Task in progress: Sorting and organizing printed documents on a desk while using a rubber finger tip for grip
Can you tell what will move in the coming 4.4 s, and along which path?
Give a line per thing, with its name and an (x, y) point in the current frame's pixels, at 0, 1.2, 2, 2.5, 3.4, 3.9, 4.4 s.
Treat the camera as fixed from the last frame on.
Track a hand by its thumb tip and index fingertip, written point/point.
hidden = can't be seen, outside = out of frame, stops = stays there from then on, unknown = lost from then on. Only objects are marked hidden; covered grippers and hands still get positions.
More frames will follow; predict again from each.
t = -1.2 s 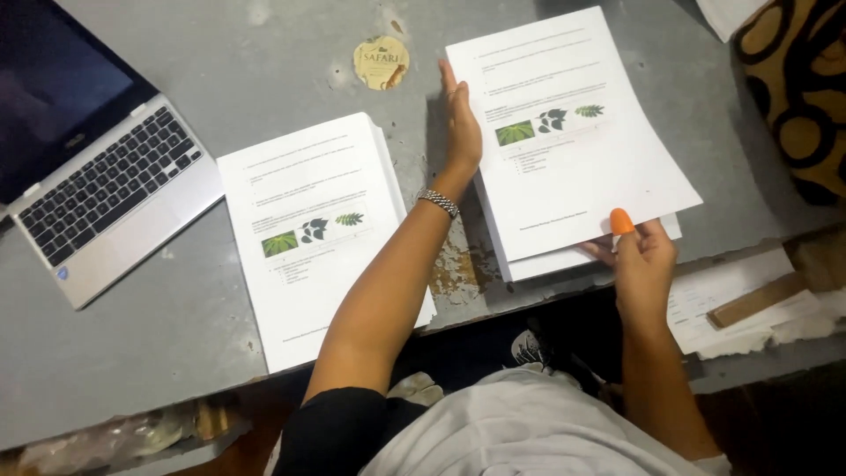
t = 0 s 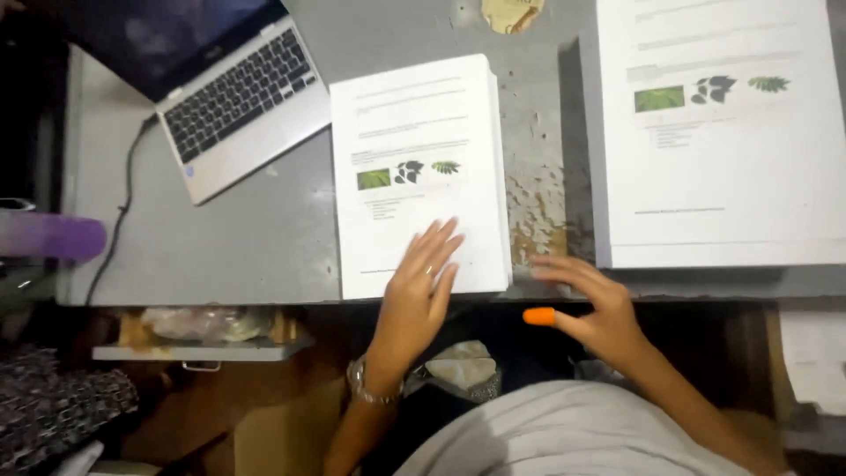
left hand: (459, 261)/(467, 227) (444, 283)/(429, 233) (421, 276)/(428, 235) (415, 278)/(426, 234) (431, 275)/(429, 235) (413, 278)/(427, 234) (411, 280)/(426, 234)
right hand: (534, 311)/(534, 276) (454, 274)/(484, 175) (488, 294)/(506, 190) (486, 292)/(508, 184) (485, 293)/(503, 186) (500, 292)/(521, 186) (486, 293)/(521, 182)

